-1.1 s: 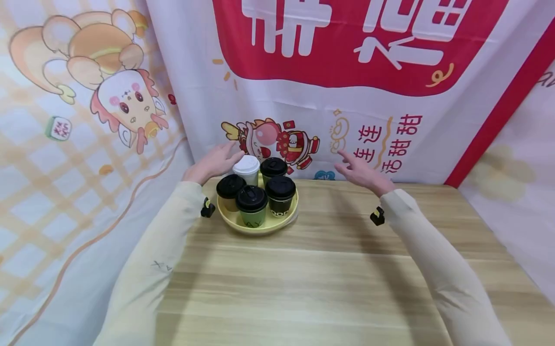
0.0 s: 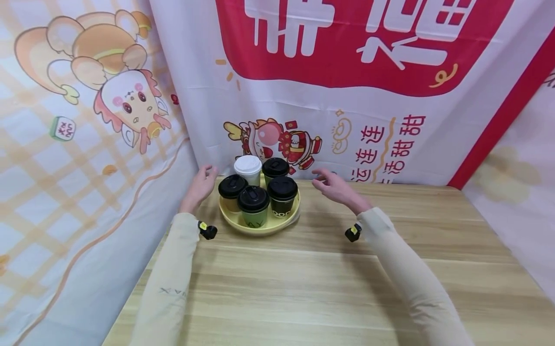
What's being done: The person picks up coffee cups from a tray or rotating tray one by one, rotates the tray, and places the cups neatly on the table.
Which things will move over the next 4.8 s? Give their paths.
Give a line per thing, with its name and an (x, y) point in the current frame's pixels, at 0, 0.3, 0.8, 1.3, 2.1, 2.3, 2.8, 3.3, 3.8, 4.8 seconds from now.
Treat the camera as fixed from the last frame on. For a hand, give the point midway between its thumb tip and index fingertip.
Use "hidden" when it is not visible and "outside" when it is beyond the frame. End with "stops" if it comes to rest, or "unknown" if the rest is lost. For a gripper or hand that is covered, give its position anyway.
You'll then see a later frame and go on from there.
black coffee cup with white lettering: (282, 195) (282, 195) (282, 195) (282, 195) (280, 197) (280, 198) (280, 198) (283, 195) (299, 183) (355, 177)
left hand: (210, 165) (210, 174) (213, 184) (217, 191) stops
right hand: (307, 177) (302, 178) (295, 177) (284, 180) (274, 187) (272, 188) (270, 190) (275, 185) (293, 174) (351, 166)

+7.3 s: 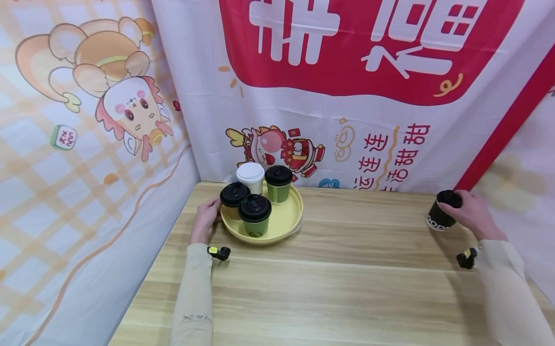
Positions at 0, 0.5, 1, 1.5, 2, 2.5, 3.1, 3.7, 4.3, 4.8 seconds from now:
right hand: (441, 199) (443, 199) (437, 183) (402, 173) (370, 174) (342, 181) (319, 188) (302, 197) (297, 201) (297, 202)

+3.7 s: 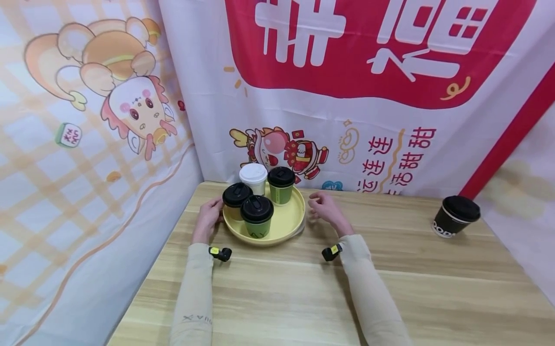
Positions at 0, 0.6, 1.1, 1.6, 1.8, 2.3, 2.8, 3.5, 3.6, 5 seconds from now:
left hand: (221, 198) (221, 198) (221, 199) (221, 199) (220, 200) (210, 193) (218, 199) (234, 223) (235, 225) (233, 234)

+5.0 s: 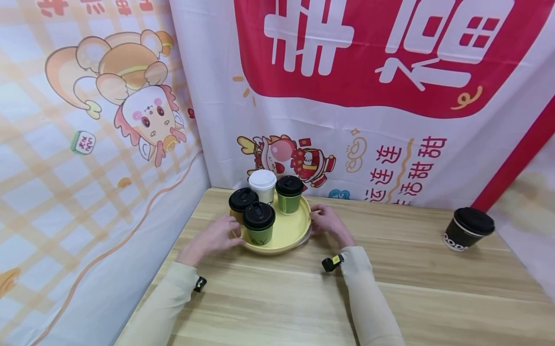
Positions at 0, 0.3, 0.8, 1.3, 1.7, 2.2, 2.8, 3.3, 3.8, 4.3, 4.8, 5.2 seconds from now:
left hand: (238, 240) (235, 238) (235, 238) (242, 243) (245, 245) (243, 243) (236, 239) (239, 242) (255, 246) (256, 248) (251, 248) (247, 247)

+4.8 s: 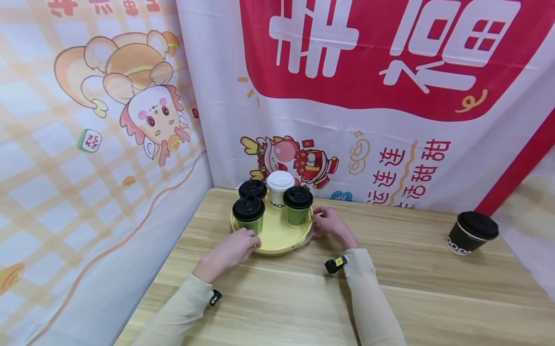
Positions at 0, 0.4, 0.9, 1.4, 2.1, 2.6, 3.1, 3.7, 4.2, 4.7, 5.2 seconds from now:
left hand: (253, 248) (250, 247) (246, 246) (265, 245) (270, 249) (261, 249) (256, 246) (245, 215) (216, 194) (222, 199) (228, 207)

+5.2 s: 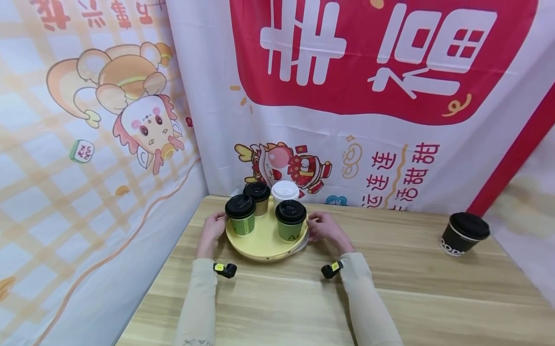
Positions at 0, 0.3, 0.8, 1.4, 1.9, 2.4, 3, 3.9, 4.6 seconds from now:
green coffee cup with black lid: (290, 220) (290, 220) (290, 220) (290, 220) (290, 220) (287, 220) (286, 220) (288, 219) (304, 209)
right hand: (302, 222) (302, 222) (302, 222) (312, 202) (293, 200) (277, 207) (274, 211) (276, 208) (297, 195)

